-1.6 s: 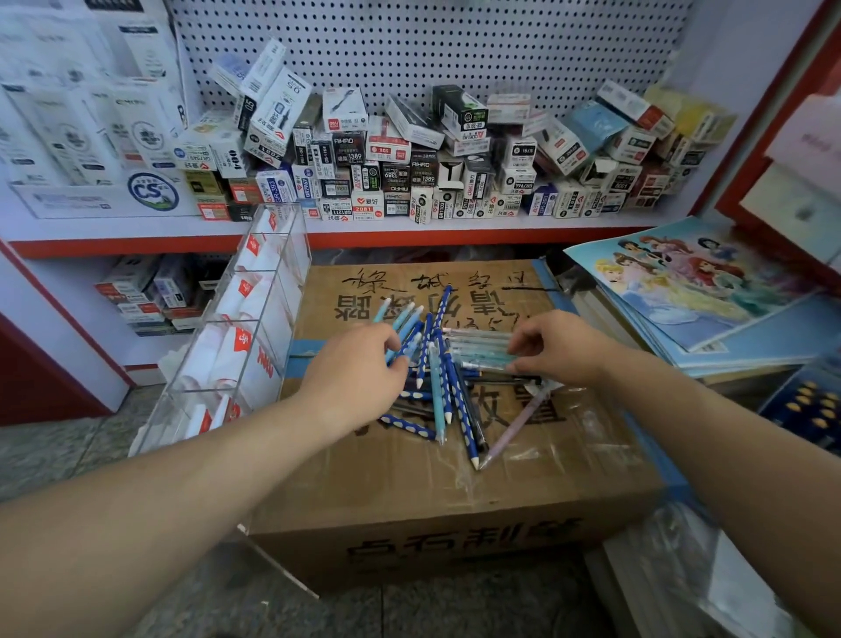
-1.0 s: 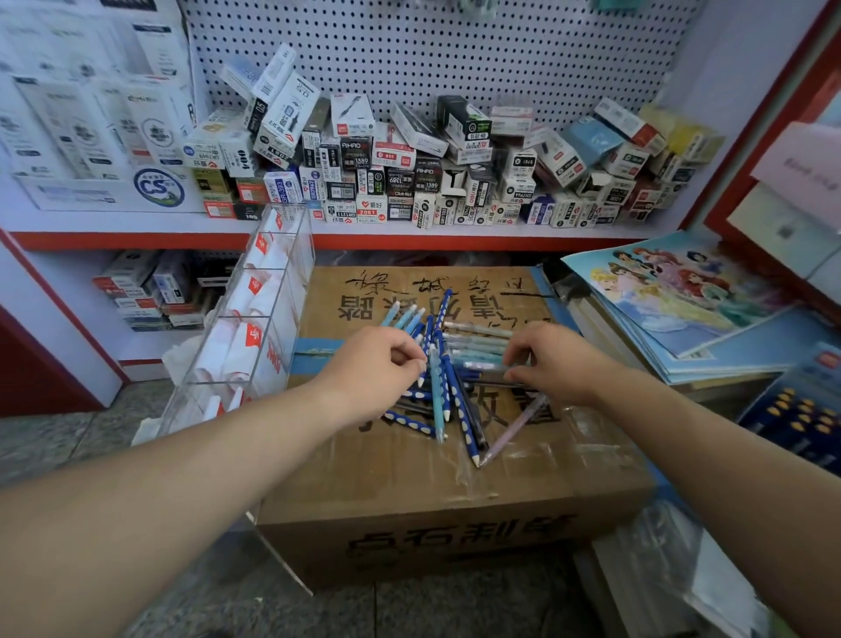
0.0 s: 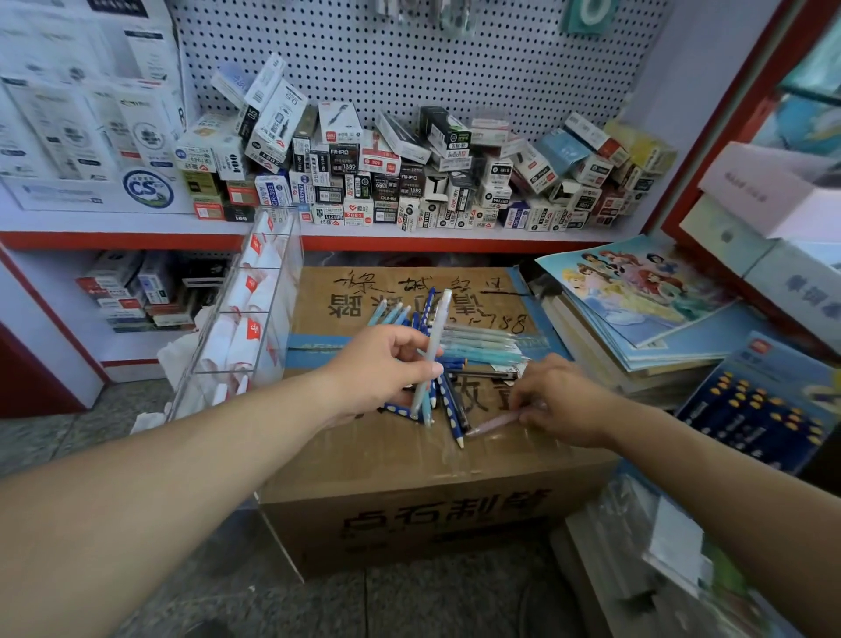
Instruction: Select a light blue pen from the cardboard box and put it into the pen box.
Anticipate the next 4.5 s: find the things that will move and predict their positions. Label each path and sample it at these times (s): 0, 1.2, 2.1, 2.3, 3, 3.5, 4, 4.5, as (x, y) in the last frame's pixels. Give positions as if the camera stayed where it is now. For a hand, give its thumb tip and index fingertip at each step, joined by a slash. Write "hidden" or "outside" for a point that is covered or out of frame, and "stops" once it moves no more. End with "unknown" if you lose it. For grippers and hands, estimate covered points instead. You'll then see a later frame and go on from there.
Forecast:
white translucent pen: (432, 345) (410, 341) (404, 342) (405, 332) (398, 335) (400, 331) (406, 329) (398, 333)
pink pen: (501, 420) (420, 341) (414, 342) (416, 333) (408, 334) (410, 330) (416, 326) (408, 331)
light blue pen: (481, 355) (481, 355) (480, 350) (456, 312) (426, 326) (428, 324) (434, 320) (426, 323)
light blue pen: (480, 346) (480, 346) hidden hidden (469, 350) (464, 317) (441, 323) (432, 328)
left hand: (438, 371)/(444, 357) (428, 367)/(425, 351) (419, 360)/(418, 348) (428, 351)/(427, 337) (426, 356)/(418, 343) (427, 355)/(424, 340) (436, 348)/(435, 333) (428, 357)/(427, 341)
right hand: (516, 411)/(508, 409) (497, 360)/(499, 348) (511, 345)/(513, 348) (473, 350)/(471, 362) (497, 356)/(498, 351) (476, 351)/(477, 352) (437, 358)/(443, 351) (427, 365)/(437, 363)

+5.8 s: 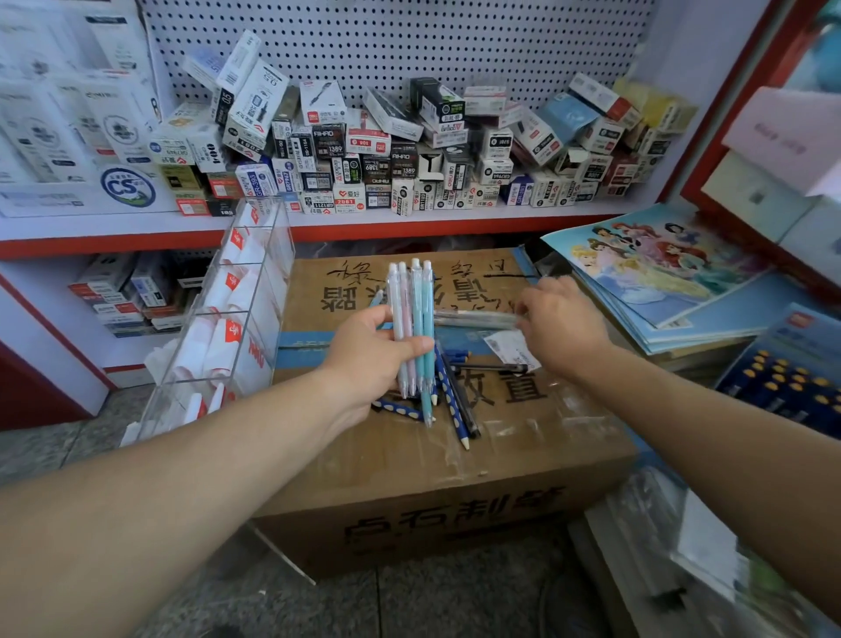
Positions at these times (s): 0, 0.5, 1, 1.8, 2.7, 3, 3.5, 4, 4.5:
white translucent pen: (397, 320) (652, 320) outside outside outside outside outside outside outside
pink pen: (406, 320) (677, 325) outside outside outside outside outside outside outside
light blue pen: (418, 317) (703, 325) outside outside outside outside outside outside outside
light blue pen: (428, 317) (720, 330) outside outside outside outside outside outside outside
white translucent pen: (478, 318) outside outside outside hidden hidden hidden hidden hidden
left hand: (429, 348)/(424, 324) (694, 368)/(688, 324) outside outside outside outside outside outside outside
right hand: (519, 312)/(518, 307) outside outside outside outside outside outside outside outside

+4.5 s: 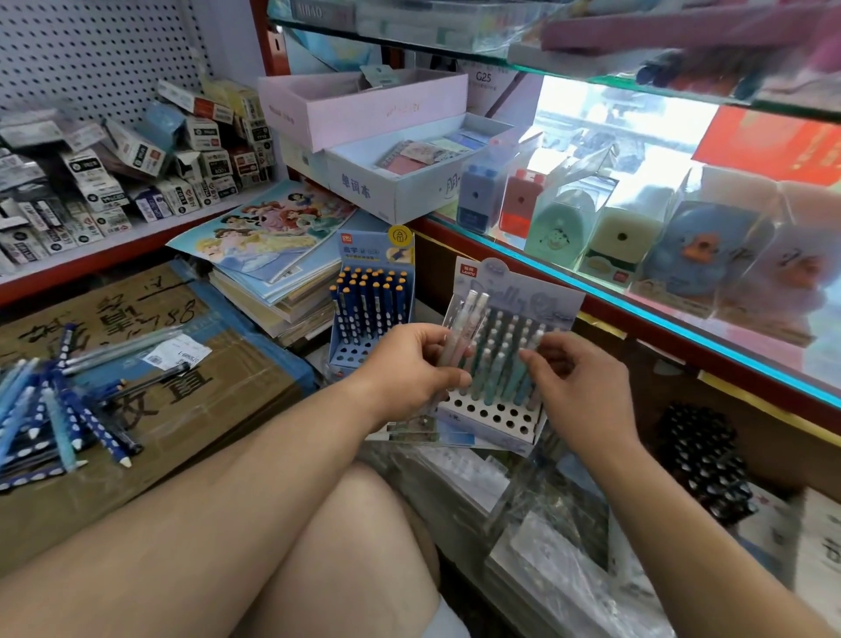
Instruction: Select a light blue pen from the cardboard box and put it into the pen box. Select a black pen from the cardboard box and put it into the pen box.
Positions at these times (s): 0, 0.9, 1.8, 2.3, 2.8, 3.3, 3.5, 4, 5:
white translucent pen: (457, 332) (460, 334) (477, 332) (482, 337) (495, 337) (550, 367) (549, 375) (544, 392) hidden
pink pen: (469, 333) (472, 335) (545, 377) (535, 380) (524, 386) (524, 386) (524, 386) (524, 386) hidden
light blue pen: (522, 367) (508, 384) (508, 384) (508, 384) (508, 384) (508, 384) (508, 384) (508, 384) hidden
left hand: (466, 381)/(474, 356) (470, 382)/(476, 355) (474, 374)/(466, 349) (473, 371)/(472, 357) (482, 374)/(483, 362) (452, 351)/(440, 340) (442, 381)/(424, 368) (449, 402)/(439, 364) (206, 378)/(169, 325)
right hand: (526, 353)/(527, 339) (505, 378)/(520, 372) (552, 359)/(553, 351) (539, 367)/(539, 363) (521, 361)/(533, 356) (559, 346)/(558, 347) (554, 361)/(554, 357) (543, 385)/(552, 376) (309, 398)/(302, 329)

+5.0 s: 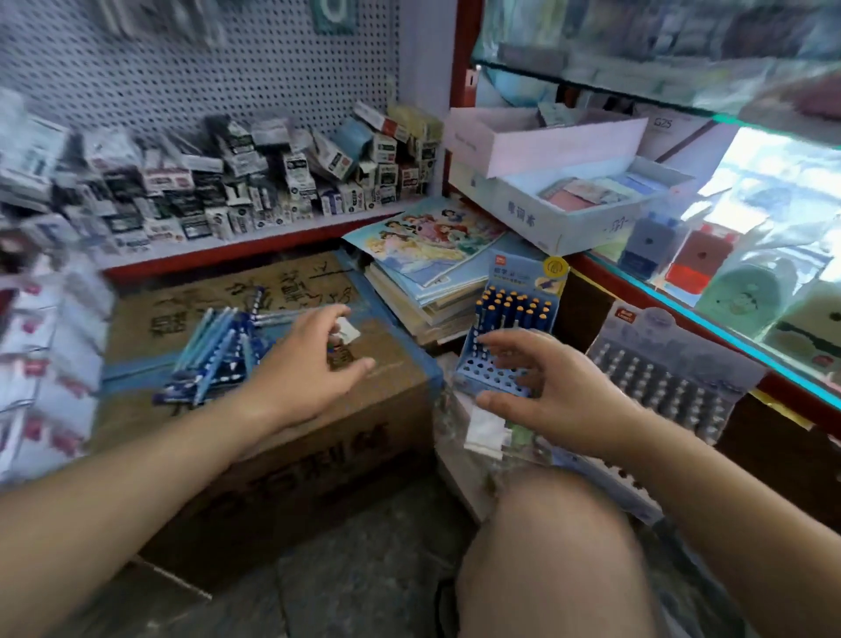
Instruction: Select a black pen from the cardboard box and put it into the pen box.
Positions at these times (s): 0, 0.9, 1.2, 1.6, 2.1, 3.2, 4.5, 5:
black pen: hidden (277, 382) (248, 336) (203, 362) (218, 340) (211, 322) (176, 345) (186, 343)
black pen: hidden hidden hidden hidden (308, 351) (220, 320) (186, 343) (196, 340)
black pen: hidden hidden hidden hidden hidden hidden (275, 342) (246, 315)
left hand: (376, 357)/(353, 306) (182, 374)/(170, 332) (178, 376)/(179, 346) (199, 366)/(221, 358) (201, 373)/(215, 380) (209, 351)/(227, 340) (187, 374)/(197, 357) (196, 373)/(206, 362)
right hand: (473, 398)/(472, 336) (260, 395)/(282, 372) (265, 354)/(273, 351) (207, 356)/(213, 353) (324, 362)/(330, 338) (217, 295)/(229, 298) (302, 328)/(303, 327) (264, 265)/(263, 274)

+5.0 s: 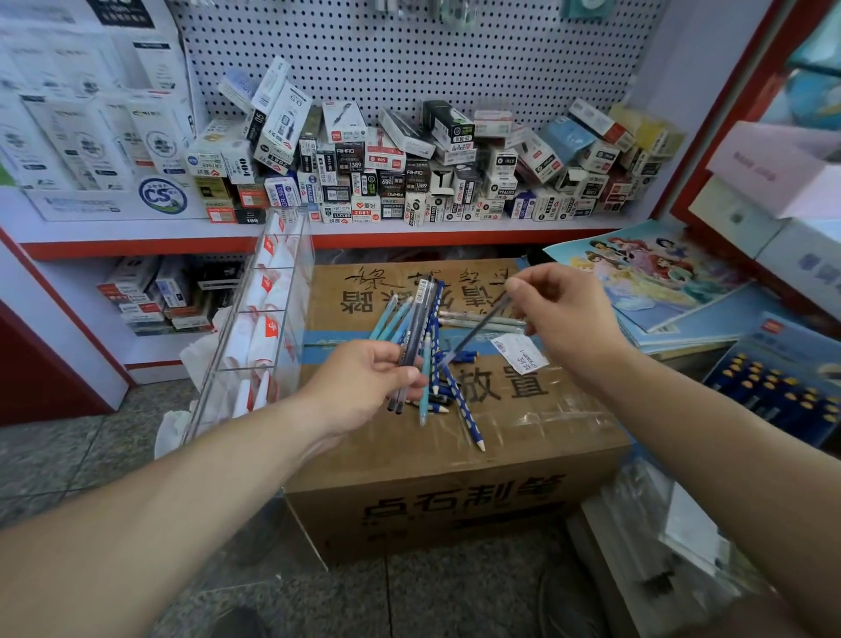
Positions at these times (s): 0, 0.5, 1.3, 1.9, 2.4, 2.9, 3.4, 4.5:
black pen: (409, 339) (407, 350) (385, 340) (388, 350) (393, 353) (404, 343) (407, 345) (372, 337)
black pen: (418, 339) (414, 351) (393, 341) (396, 351) (401, 354) (412, 344) (415, 348) (379, 338)
black pen: (477, 328) (423, 345) (402, 343) (404, 352) (409, 355) (420, 346) (423, 349) (387, 339)
black pen: hidden hidden hidden (429, 384) (455, 374) (519, 331) (432, 350) (395, 340)
left hand: (413, 375)/(420, 364) (411, 386)/(421, 371) (386, 371)/(385, 354) (390, 379)/(388, 360) (396, 383)/(400, 369) (405, 378)/(400, 358) (417, 386)/(428, 367) (385, 372)/(388, 356)
right hand: (512, 279)/(507, 288) (440, 291)/(439, 300) (430, 405)/(444, 393) (455, 386)/(460, 381) (500, 358)/(501, 362) (548, 295)/(540, 307) (444, 286)/(445, 301) (445, 377)/(449, 362)

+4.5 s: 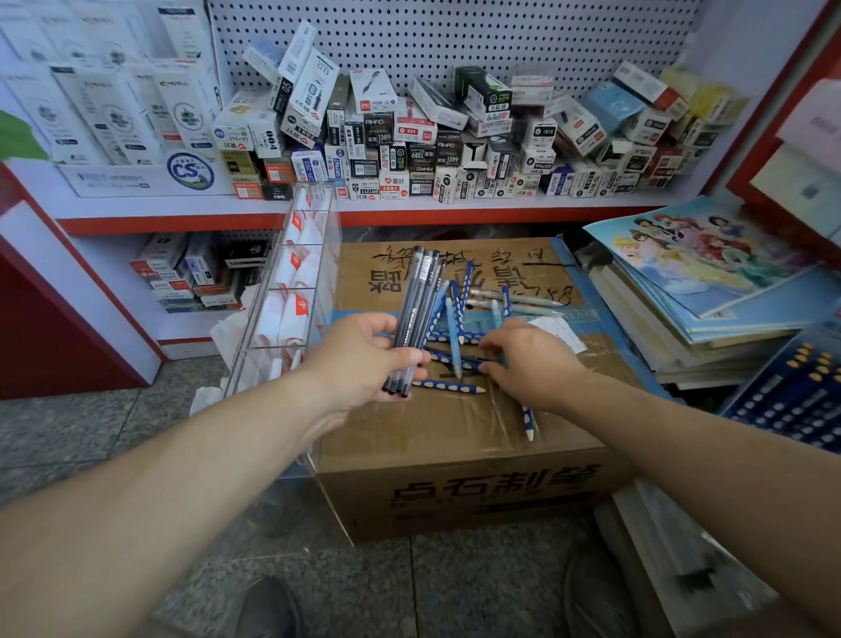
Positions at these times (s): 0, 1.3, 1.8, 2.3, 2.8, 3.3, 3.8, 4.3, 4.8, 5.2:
black pen: (405, 317) (543, 302) outside hidden outside outside outside outside outside hidden
black pen: (413, 318) (553, 305) outside hidden outside outside outside outside outside hidden
black pen: (420, 320) (562, 308) outside hidden outside hidden outside outside hidden hidden
black pen: (428, 321) (576, 312) outside hidden hidden hidden hidden hidden hidden hidden
black pen: (457, 359) (639, 303) hidden hidden outside hidden hidden hidden hidden hidden
left hand: (418, 354)/(421, 337) (553, 353)/(564, 339) outside unknown
right hand: (478, 361)/(481, 345) (668, 246)/(676, 272) unknown

